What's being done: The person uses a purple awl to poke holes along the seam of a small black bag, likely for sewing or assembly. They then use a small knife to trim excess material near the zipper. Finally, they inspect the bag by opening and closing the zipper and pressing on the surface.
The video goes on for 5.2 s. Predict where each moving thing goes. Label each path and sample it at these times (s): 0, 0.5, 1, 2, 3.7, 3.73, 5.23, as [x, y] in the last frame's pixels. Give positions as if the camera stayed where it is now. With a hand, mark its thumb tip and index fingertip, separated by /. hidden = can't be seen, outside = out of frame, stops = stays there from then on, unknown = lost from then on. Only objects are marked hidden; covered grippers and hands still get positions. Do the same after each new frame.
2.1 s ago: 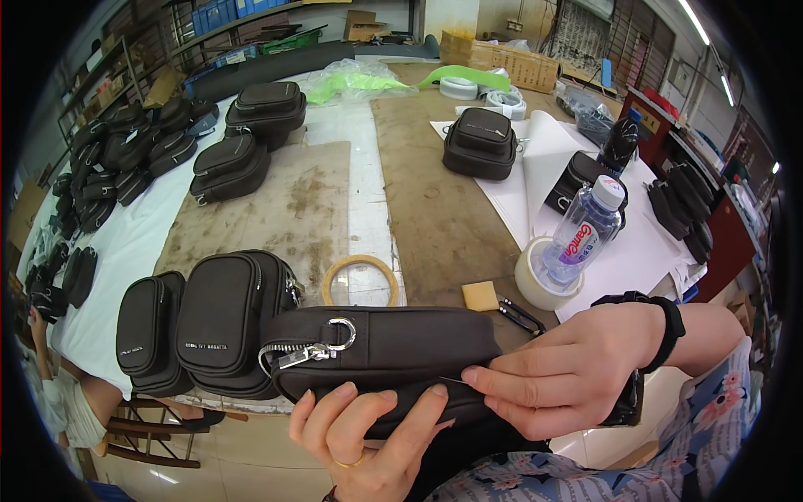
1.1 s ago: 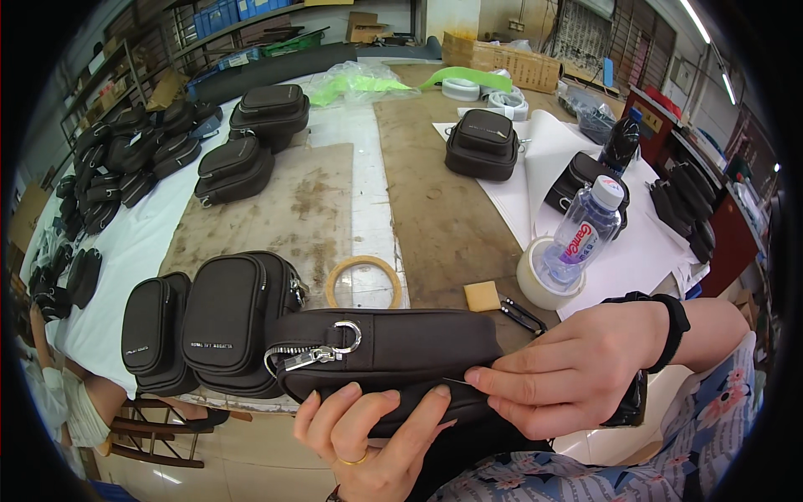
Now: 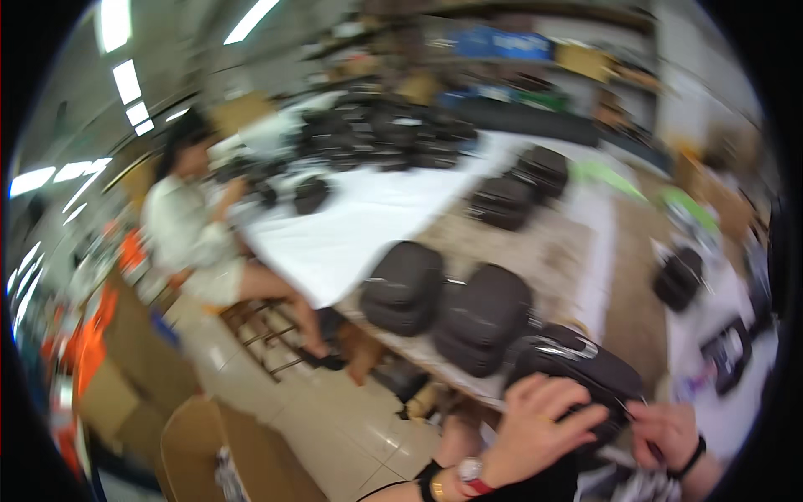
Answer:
small black zippered bag: [580, 374] [574, 372] [574, 384] [566, 390] hidden hidden [563, 387]
purple-handled awl: [649, 439] [643, 421] [653, 435] [633, 457] [611, 434] [610, 434] [611, 426]
left hand: [587, 438]/[600, 411] [593, 413]/[597, 394] [589, 426]/[600, 403] [566, 446]/[587, 428] unknown
right hand: [632, 432]/[636, 424] [637, 414]/[633, 402] [641, 426]/[642, 419] [614, 446]/[616, 442] [623, 446]/[620, 439] [623, 446]/[620, 440] [623, 440]/[622, 431]

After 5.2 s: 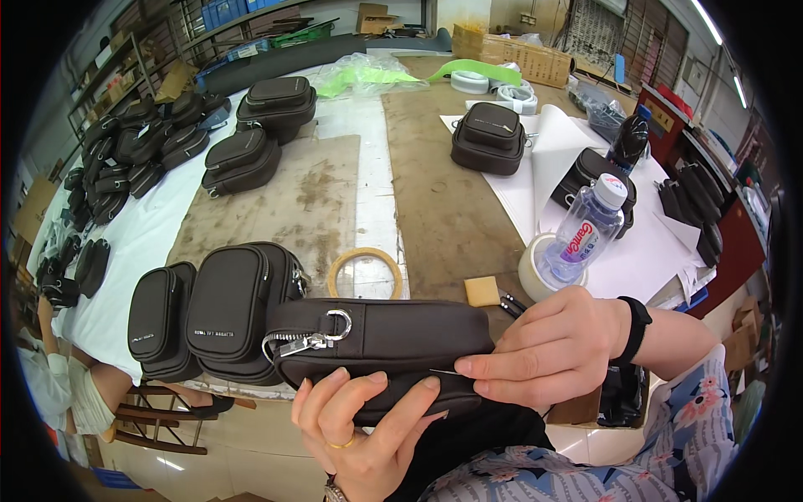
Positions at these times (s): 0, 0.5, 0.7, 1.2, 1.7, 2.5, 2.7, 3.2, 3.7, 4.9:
purple-handled awl: [474, 378] [478, 384] [475, 383] [471, 383] [472, 386] [518, 390] [518, 390] [519, 392] [474, 389] [473, 380]
left hand: [431, 414]/[421, 388] [431, 416]/[424, 391] [432, 416]/[423, 391] [434, 415]/[420, 392] [435, 417]/[420, 396] [435, 416]/[427, 392] [434, 412]/[434, 390] [435, 413]/[437, 393] [434, 413]/[433, 389] [429, 409]/[430, 385]
right hand: [505, 385]/[495, 377] [510, 386]/[497, 385] [508, 388]/[499, 381] [506, 385]/[497, 376] [501, 388]/[487, 389] [502, 401]/[492, 393] [500, 400]/[492, 393] [505, 401]/[491, 393] [510, 404]/[494, 391] [508, 377]/[493, 383]

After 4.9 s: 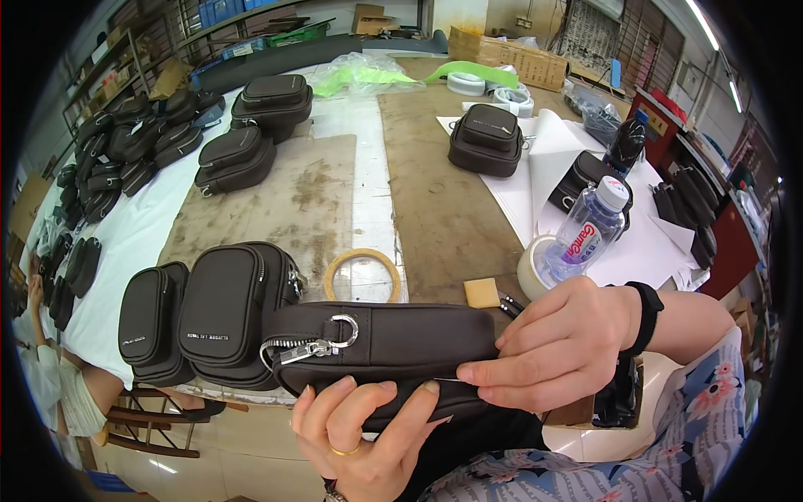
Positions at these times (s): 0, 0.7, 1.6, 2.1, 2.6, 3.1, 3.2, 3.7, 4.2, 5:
small black zippered bag: [383, 353] [382, 355] [382, 349] [379, 351] [382, 351] [380, 352] [380, 351] [387, 356] [402, 367] [402, 367]
purple-handled awl: [477, 384] [476, 387] [474, 378] [477, 380] [481, 381] [476, 384] [472, 383] [525, 354] [508, 339] [502, 349]
left hand: [430, 414]/[432, 390] [432, 416]/[432, 392] [431, 409]/[430, 383] [430, 411]/[428, 383] [435, 416]/[420, 389] [433, 416]/[419, 389] [434, 414]/[418, 388] [420, 415]/[412, 391] [381, 394]/[428, 369] [382, 372]/[394, 366]
right hand: [513, 381]/[497, 387] [512, 395]/[506, 384] [513, 379]/[491, 375] [514, 383]/[504, 378] [510, 387]/[512, 379] [507, 384]/[508, 379] [505, 382]/[506, 377] [480, 374]/[487, 353] [469, 356]/[480, 336] [466, 355]/[476, 346]

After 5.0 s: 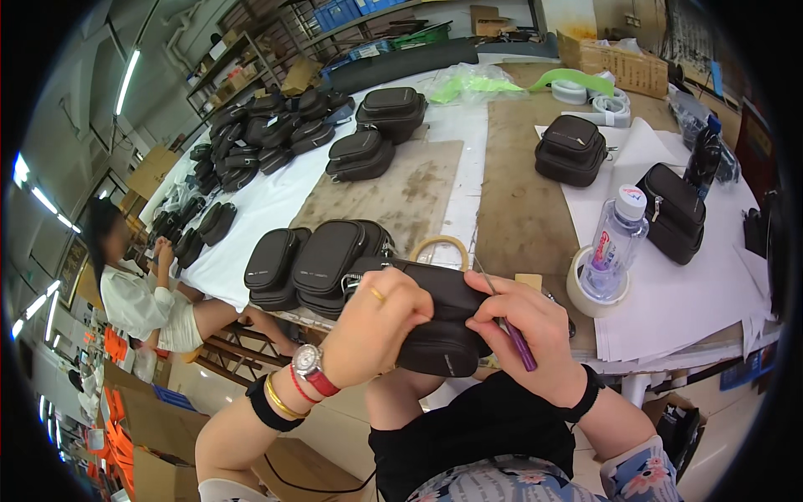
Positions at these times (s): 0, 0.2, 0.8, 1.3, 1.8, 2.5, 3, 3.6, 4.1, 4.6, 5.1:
purple-handled awl: [511, 326] [514, 325] [607, 346] [564, 291] [558, 294] stops
black thread snips: [553, 305] [553, 305] [553, 305] [553, 305] [558, 299] [558, 309] [474, 314] [490, 324] stops
small yellow block: [528, 281] [528, 281] [528, 281] [528, 281] [527, 288] [523, 304] stops
left hand: [419, 317]/[423, 311] [413, 319]/[423, 306] [408, 335]/[431, 320] [416, 331]/[429, 319] [416, 322]/[428, 308] [414, 313]/[419, 303] [420, 306]/[425, 302] [419, 324]/[426, 309] [415, 313]/[422, 308] [418, 318]/[424, 305] [423, 330]/[433, 316]
right hand: [480, 321]/[485, 314] [479, 320]/[486, 313] [596, 336]/[598, 318] [563, 321]/[565, 298] [560, 319]/[567, 312] [549, 326]/[565, 299] [486, 328]/[485, 310] [495, 340]/[483, 324] [477, 339]/[480, 315] [493, 333]/[485, 321] [497, 339]/[498, 316]

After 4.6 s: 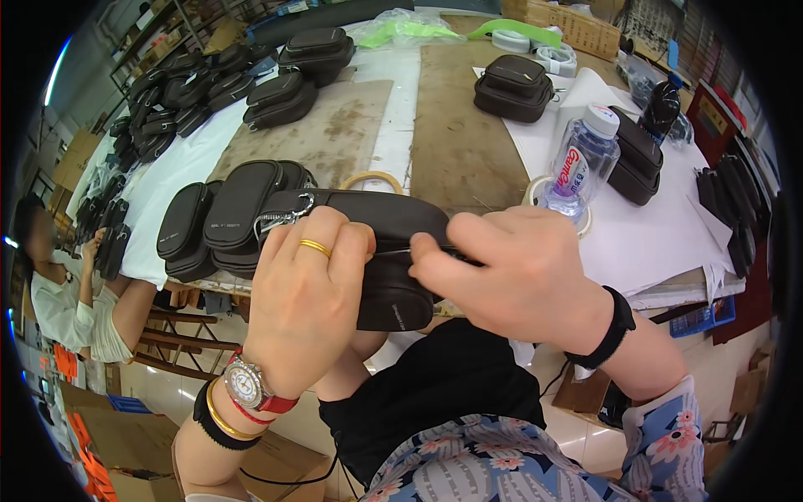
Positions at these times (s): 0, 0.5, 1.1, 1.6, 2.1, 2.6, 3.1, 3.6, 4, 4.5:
small black zippered bag: [369, 250] [362, 250] [364, 254] [368, 252] [371, 257] [369, 257] [366, 259] [350, 261] [352, 260] [351, 267]
black thread snips: [444, 252] [438, 259] [441, 279] [456, 264] [437, 274] [438, 276] [455, 272] [502, 228] [514, 209] [491, 225]
left hand: [351, 262]/[358, 243] [359, 276]/[370, 256] [372, 285]/[380, 266] [368, 265]/[370, 260] [369, 274]/[373, 269] [361, 273]/[367, 266] [350, 273]/[350, 269] [314, 279]/[312, 272] [334, 299]/[349, 277] [426, 338]/[383, 297]
right hand: [448, 272]/[439, 256] [452, 280]/[453, 249] [447, 296]/[453, 271] [452, 282]/[448, 260] [439, 287]/[448, 273] [434, 293]/[445, 267] [434, 290]/[432, 268] [497, 248]/[497, 217] [536, 265]/[524, 234] [524, 266]/[511, 225]

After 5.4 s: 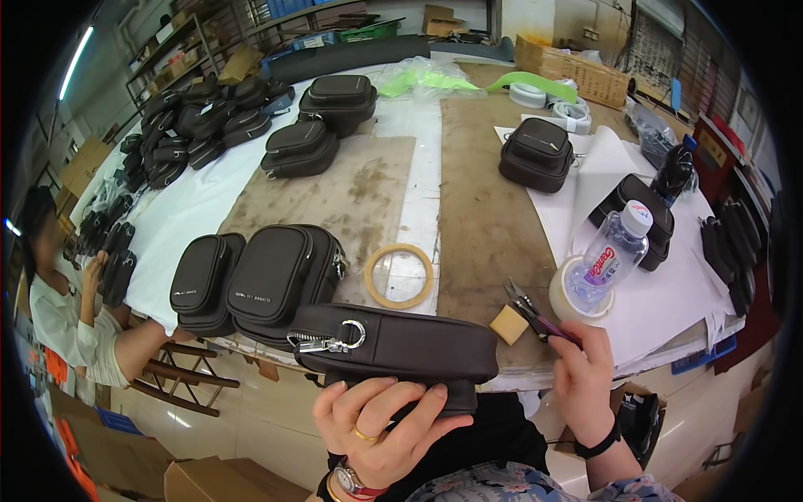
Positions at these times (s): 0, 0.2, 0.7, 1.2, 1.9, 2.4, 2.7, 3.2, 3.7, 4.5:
purple-handled awl: [552, 330] [587, 343] [570, 347] [530, 381] [527, 392] [531, 382] [525, 394] [542, 388] [512, 385] [502, 395]
right hand: [565, 362]/[557, 338] [601, 350]/[606, 331] [552, 353]/[554, 341] [495, 392]/[513, 368] [493, 395]/[508, 382] [494, 388]/[515, 369] [486, 393]/[500, 379] [503, 385]/[528, 365] [475, 382]/[485, 373] [471, 389]/[481, 378]

